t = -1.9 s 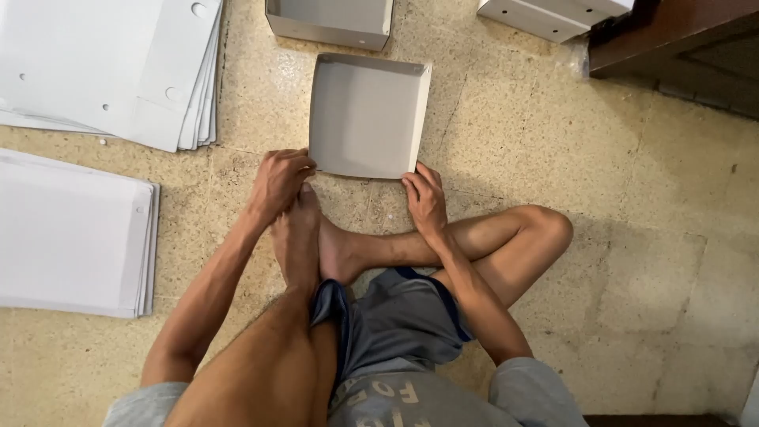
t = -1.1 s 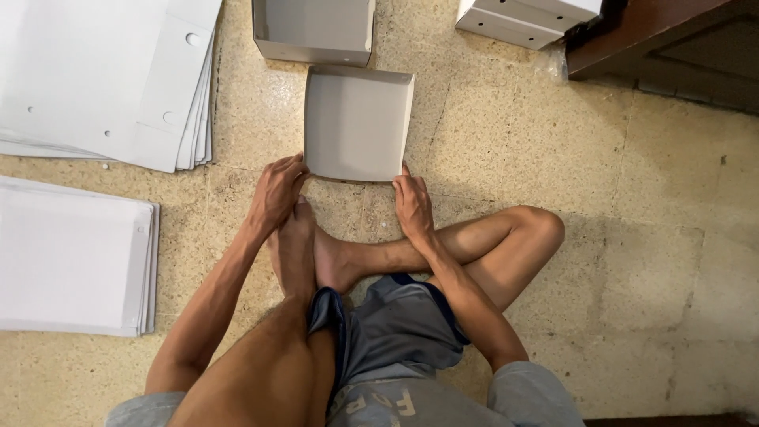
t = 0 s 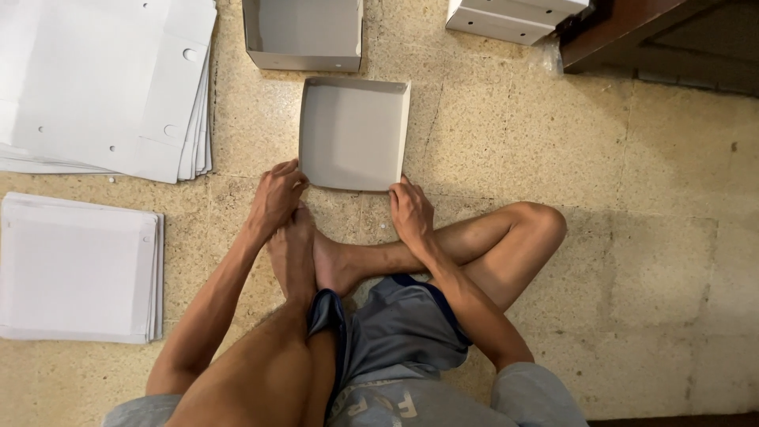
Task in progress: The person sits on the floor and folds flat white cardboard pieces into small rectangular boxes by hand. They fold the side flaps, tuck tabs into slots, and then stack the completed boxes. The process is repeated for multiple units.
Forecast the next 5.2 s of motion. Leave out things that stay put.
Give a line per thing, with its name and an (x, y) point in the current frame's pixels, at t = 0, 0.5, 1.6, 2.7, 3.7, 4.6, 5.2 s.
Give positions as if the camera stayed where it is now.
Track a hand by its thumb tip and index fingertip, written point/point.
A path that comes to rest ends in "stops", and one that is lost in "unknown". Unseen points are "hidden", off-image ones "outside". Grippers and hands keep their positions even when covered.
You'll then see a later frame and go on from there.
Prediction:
shallow white cardboard box lid: (353, 134) (358, 133) (350, 146) (348, 137) (368, 124) (331, 116) (323, 112)
left hand: (306, 184)/(305, 184) (383, 112)/(387, 97) (404, 115)/(405, 113) (410, 124)/(411, 123) (382, 184)/(383, 179) (368, 175)/(365, 179) (359, 172)/(357, 174)
right hand: (390, 194)/(391, 195) (405, 133)/(417, 127) (423, 119)/(424, 116) (409, 129)/(405, 127) (401, 173)/(403, 175) (375, 169)/(375, 175) (366, 167)/(363, 176)

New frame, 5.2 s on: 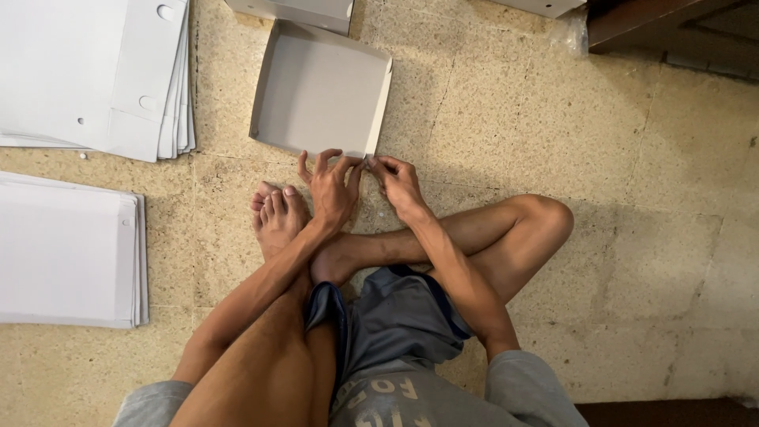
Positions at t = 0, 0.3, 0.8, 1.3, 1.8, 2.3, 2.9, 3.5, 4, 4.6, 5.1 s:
shallow white cardboard box lid: (321, 94) (319, 92) (317, 92) (312, 92) (335, 103) (394, 131) (404, 127) stops
left hand: (359, 161)/(357, 164) (359, 162)/(359, 163) (358, 164)/(357, 163) (356, 164)/(356, 160) (364, 178)/(363, 178) (350, 191)/(351, 192) (346, 178)/(347, 166) (343, 179)/(343, 173) (342, 176)/(342, 163) (378, 113)/(367, 75) (365, 100)/(350, 62)
right hand: (368, 158)/(364, 167) (366, 158)/(362, 164) (363, 158)/(361, 161) (364, 158)/(359, 175) (377, 184)/(370, 172) (362, 193)/(364, 195) (353, 178)/(353, 178) stops

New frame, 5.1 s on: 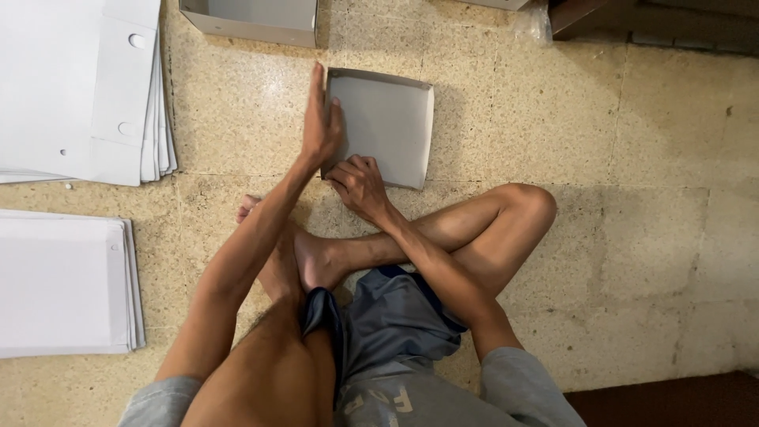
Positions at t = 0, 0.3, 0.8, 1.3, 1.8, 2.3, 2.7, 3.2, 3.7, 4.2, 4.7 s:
shallow white cardboard box lid: (378, 128) (378, 128) (378, 131) (378, 130) (378, 127) (375, 126) (377, 125) (364, 113) stops
left hand: (334, 101)/(315, 65) (335, 76)/(343, 68) (329, 77)/(340, 76) (329, 77)/(341, 73) (330, 76)/(340, 69) (325, 169)/(327, 150) (328, 188)/(328, 173) (317, 168)/(319, 169) (317, 168)/(319, 160) (313, 166)/(315, 166) (312, 167)/(314, 168)
right hand: (328, 180)/(329, 177) (329, 180)/(330, 179) (334, 179)/(329, 177) (327, 180)/(329, 178) (329, 180)/(328, 177) (391, 194)/(396, 173) (414, 187)/(413, 181) (412, 171)/(412, 167) (410, 172)/(410, 169) (411, 172)/(409, 171) (407, 172)/(406, 175)

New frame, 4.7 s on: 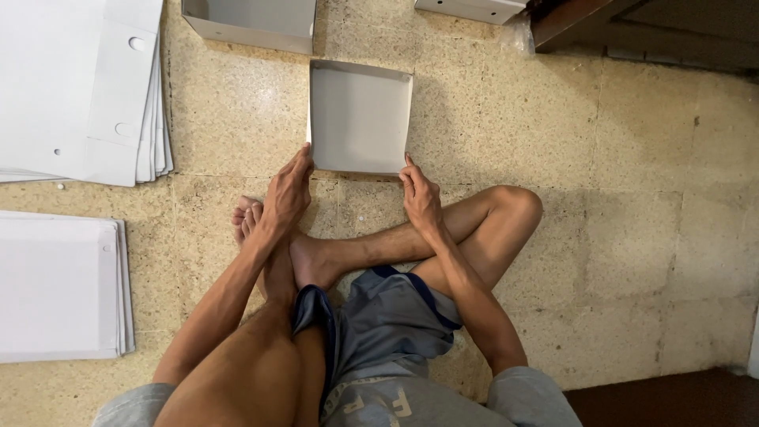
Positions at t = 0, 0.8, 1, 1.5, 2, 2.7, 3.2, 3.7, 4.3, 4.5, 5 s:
shallow white cardboard box lid: (361, 117) (358, 117) (358, 117) (357, 118) (356, 133) (314, 146) (283, 120) outside outside outside outside
left hand: (310, 169)/(312, 170) (309, 169)/(308, 146) (310, 169)/(312, 156) (308, 169)/(308, 147) (307, 166)/(306, 144) (234, 107)/(230, 86) (191, 27)/(207, 42) outside outside outside outside
right hand: (401, 174)/(400, 178) (403, 174)/(399, 174) (403, 174)/(399, 174) (401, 172)/(398, 172) (414, 178)/(417, 160) (402, 121)/(402, 87) (338, 84)/(363, 53) outside outside outside (311, 15)/outside

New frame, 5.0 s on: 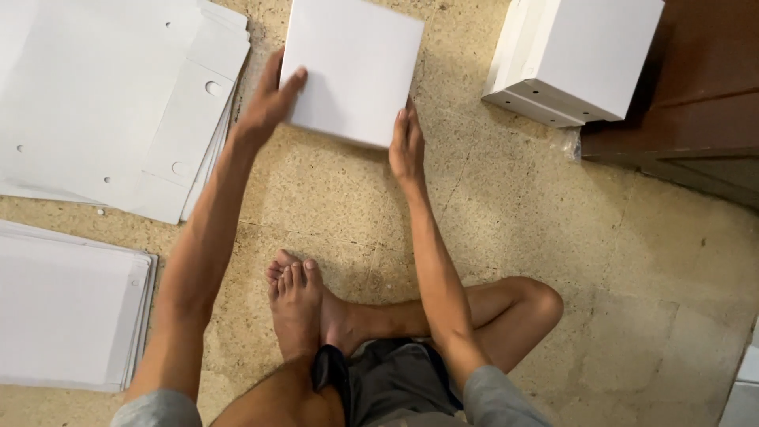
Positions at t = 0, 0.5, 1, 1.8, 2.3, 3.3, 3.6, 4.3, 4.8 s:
shallow white cardboard box lid: (352, 69) (346, 150) (348, 147) (347, 147) (345, 163) (343, 186) stops
deep white cardboard box base with holes: (346, 93) (343, 167) (347, 167) (347, 167) (345, 181) (344, 201) stops
left hand: (304, 70)/(300, 53) (300, 165)/(283, 142) (303, 154)/(286, 140) (319, 170)/(282, 136) (324, 196)/(290, 164) (317, 188)/(288, 149) (314, 185)/(284, 149) (310, 194)/(287, 158) (298, 204)/(282, 178)
right hand: (404, 113)/(404, 88) (394, 198)/(407, 175) (369, 211)/(410, 172) (374, 224)/(412, 186) (389, 212)/(405, 189) (395, 229)/(409, 208) (396, 224)/(411, 204) (392, 205)/(405, 177) (402, 228)/(420, 203)

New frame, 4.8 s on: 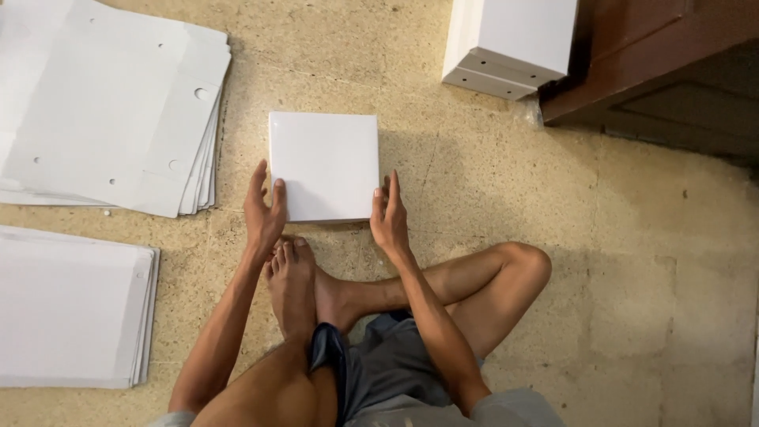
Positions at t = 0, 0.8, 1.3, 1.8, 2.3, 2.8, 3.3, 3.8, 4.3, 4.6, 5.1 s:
shallow white cardboard box lid: (324, 166) (429, 95) outside outside outside outside outside outside hidden hidden hidden
deep white cardboard box base with holes: (324, 176) (429, 112) (552, 11) (544, 10) (542, 25) (542, 25) (542, 25) (542, 25) hidden hidden hidden
left hand: (282, 181)/(266, 161) (393, 121)/(370, 92) outside outside outside (313, 151)/(309, 152) (245, 233)/(248, 224) (231, 238)/(234, 230) stops
right hand: (378, 192)/(394, 173) (491, 154)/(492, 135) (619, 40)/(610, 25) (604, 39)/(605, 25) (612, 55)/(612, 49) (504, 167)/(509, 157) (329, 197)/(334, 178) (213, 166)/(223, 143) (182, 97)/(208, 46) (175, 101)/(196, 36) (186, 93)/(195, 39)

